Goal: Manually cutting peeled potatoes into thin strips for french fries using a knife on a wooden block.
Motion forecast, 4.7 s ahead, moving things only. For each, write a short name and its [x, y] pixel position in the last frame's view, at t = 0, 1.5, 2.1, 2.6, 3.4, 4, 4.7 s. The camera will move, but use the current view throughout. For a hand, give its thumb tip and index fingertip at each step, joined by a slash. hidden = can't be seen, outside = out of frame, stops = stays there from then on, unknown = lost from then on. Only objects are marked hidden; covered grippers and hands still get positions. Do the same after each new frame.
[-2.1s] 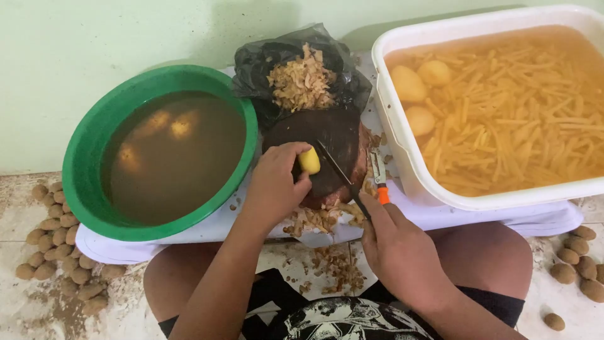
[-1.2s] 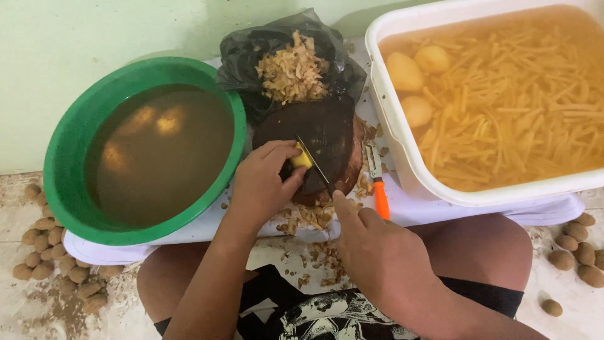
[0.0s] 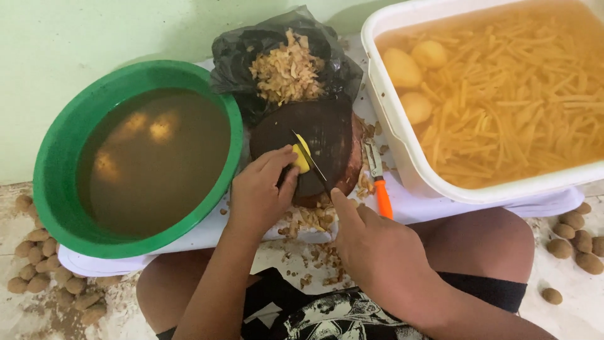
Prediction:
left hand: [294, 169]/[294, 157] [294, 168]/[294, 159] [292, 168]/[292, 160] [292, 167]/[292, 159] [296, 170]/[306, 154] [282, 165]/[284, 153] [296, 168]/[295, 166]
right hand: [346, 234]/[338, 196] [342, 227]/[331, 188] [345, 229]/[337, 193] [346, 240]/[331, 201] [347, 206]/[342, 175] [343, 221]/[338, 184] [345, 228]/[333, 192]

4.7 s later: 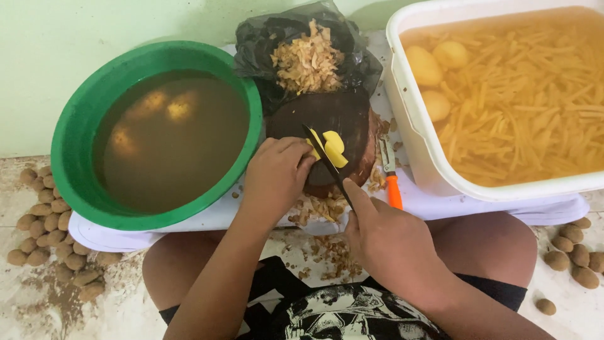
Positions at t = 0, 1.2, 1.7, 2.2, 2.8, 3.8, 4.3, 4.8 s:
right hand: [356, 218]/[347, 182] [353, 218]/[349, 180] [355, 229]/[349, 191] [349, 232]/[343, 188] [351, 222]/[346, 184] [344, 211]/[342, 175] [350, 219]/[346, 182] [351, 231]/[343, 188]

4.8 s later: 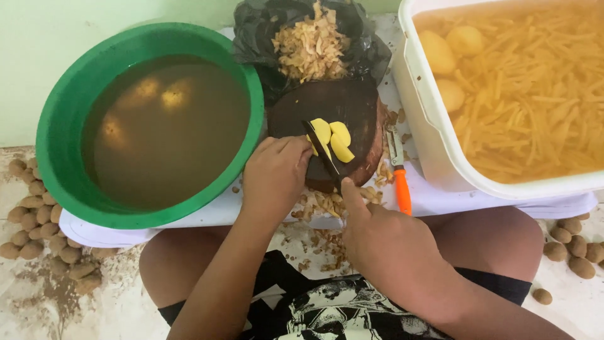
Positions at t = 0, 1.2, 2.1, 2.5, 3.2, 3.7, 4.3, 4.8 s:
black-handled kitchen knife: [332, 169] [338, 174] [341, 164] [350, 157] [362, 137] [360, 148] [354, 155] [343, 166]
left hand: [304, 149]/[308, 152] [308, 149]/[311, 147] [302, 153]/[297, 138] [321, 153]/[331, 126] [300, 141]/[313, 143] [312, 125]/[325, 109] [290, 125]/[300, 122] [299, 149]/[306, 143]
right hand: [357, 228]/[349, 183] [366, 232]/[358, 188] [371, 220]/[356, 178] [390, 204]/[358, 169] [401, 188]/[374, 154] [400, 198]/[370, 166] [387, 205]/[375, 167] [370, 208]/[366, 170]

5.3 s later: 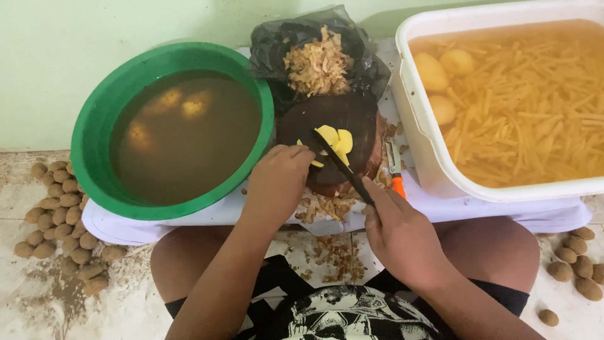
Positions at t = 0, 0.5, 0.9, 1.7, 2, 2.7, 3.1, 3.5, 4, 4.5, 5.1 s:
black-handled kitchen knife: [345, 170] [339, 174] [336, 174] [329, 175] [339, 167] [342, 171] [334, 174] [331, 176] [332, 178] [331, 171] [338, 175]
left hand: [296, 167]/[306, 167] [305, 180]/[305, 162] [302, 177]/[301, 175] [300, 179]/[299, 174] [301, 178]/[302, 169] [302, 163]/[315, 144] [314, 165]/[311, 158] [312, 162]/[310, 160] [310, 165]/[310, 158] [312, 167]/[310, 161] [317, 173]/[316, 153]
right hand: [372, 213]/[365, 179] [362, 215]/[358, 181] [360, 217]/[355, 182] [348, 223]/[341, 188] [359, 210]/[356, 176] [364, 214]/[359, 181] [356, 218]/[353, 185] [356, 217]/[348, 186] [353, 223]/[346, 187] [349, 207]/[344, 176] [382, 219]/[352, 186]

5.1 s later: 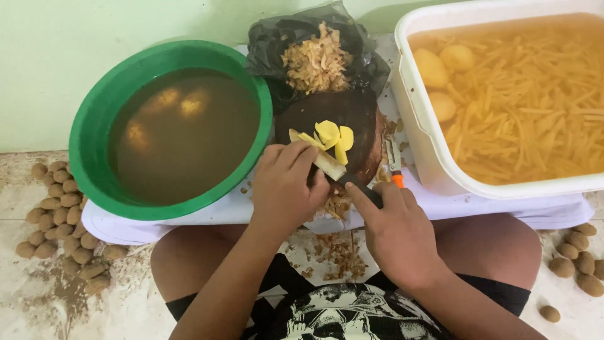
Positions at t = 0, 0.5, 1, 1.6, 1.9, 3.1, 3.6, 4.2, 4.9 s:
black-handled kitchen knife: [338, 173] [388, 157] [347, 177] [345, 171] [339, 174] [335, 176] [330, 174] [332, 174] [343, 168]
left hand: [316, 171]/[315, 152] [324, 167]/[349, 155] [289, 154]/[294, 158] [307, 170]/[311, 157] [310, 166]/[309, 158] [308, 166]/[307, 159] [307, 165]/[307, 155] [307, 164]/[306, 156] [312, 161]/[308, 142]
right hand: [382, 217]/[352, 185] [405, 210]/[411, 174] [368, 221]/[367, 190] [365, 208]/[362, 176] [360, 215]/[357, 184] [355, 226]/[350, 188] [353, 216]/[347, 184] [354, 219]/[350, 184] [366, 210]/[359, 178]

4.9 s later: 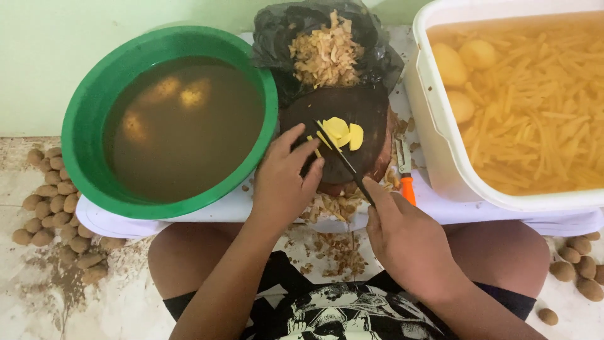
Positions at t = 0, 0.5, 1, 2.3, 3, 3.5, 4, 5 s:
black-handled kitchen knife: [350, 168] [349, 176] [383, 184] [348, 172] [341, 175] [341, 176] [344, 163] [353, 189]
left hand: [318, 160]/[315, 139] [314, 167]/[318, 151] [323, 147]/[320, 116] [305, 156]/[316, 154] [316, 160]/[315, 155] [315, 161]/[314, 154] [318, 162]/[314, 155] [312, 158]/[325, 131]
right hand: [373, 213]/[367, 179] [392, 227]/[364, 193] [403, 233]/[401, 196] [366, 212]/[363, 179] [366, 219]/[362, 188] [367, 218]/[357, 189] [368, 209]/[362, 176] [385, 231]/[375, 204]

